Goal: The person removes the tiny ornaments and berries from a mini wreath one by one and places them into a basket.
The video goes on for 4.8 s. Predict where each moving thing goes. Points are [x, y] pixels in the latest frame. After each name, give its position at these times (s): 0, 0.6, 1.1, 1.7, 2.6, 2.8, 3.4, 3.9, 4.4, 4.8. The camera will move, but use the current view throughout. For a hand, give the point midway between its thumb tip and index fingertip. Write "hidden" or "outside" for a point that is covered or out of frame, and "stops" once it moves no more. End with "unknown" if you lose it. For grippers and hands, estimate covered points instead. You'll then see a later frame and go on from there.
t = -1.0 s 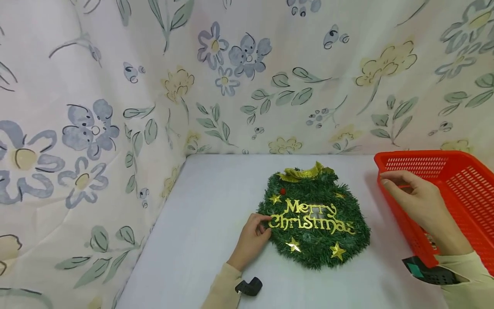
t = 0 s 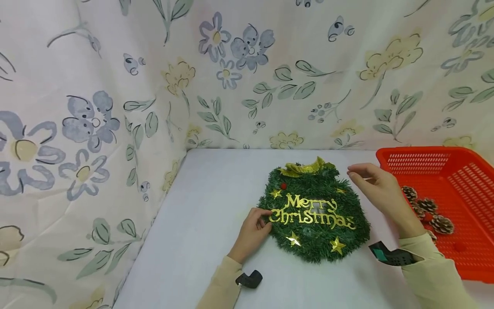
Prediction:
right hand: [350, 172] [318, 165] [301, 165] [289, 169] [281, 177] [281, 180] stops

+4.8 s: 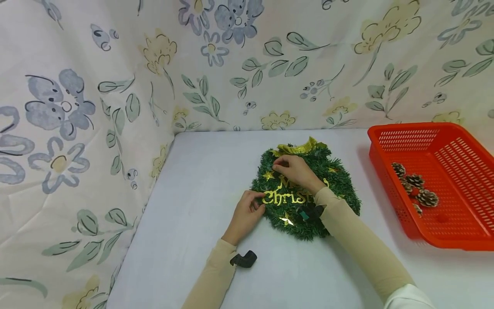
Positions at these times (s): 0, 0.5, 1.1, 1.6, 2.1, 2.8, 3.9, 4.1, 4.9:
small red berry ornament: [276, 166] [276, 163] [285, 159] [297, 159] [308, 157] [340, 151] [403, 142] [410, 141] [426, 145]
right hand: [273, 167] [274, 164] [282, 161] [293, 160] [303, 159] [337, 152] [400, 141] [407, 140] [424, 144]

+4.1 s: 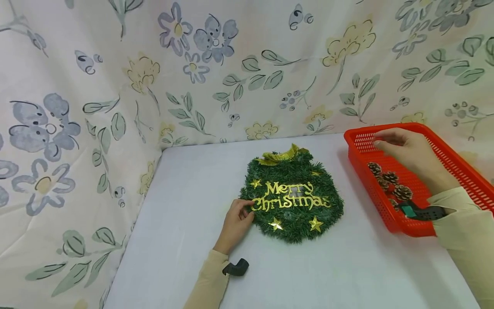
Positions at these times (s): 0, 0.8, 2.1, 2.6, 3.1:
small red berry ornament: [377, 140] [392, 143] [409, 161] [410, 165] hidden
right hand: [375, 140] [391, 142] [411, 160] [412, 166] unknown

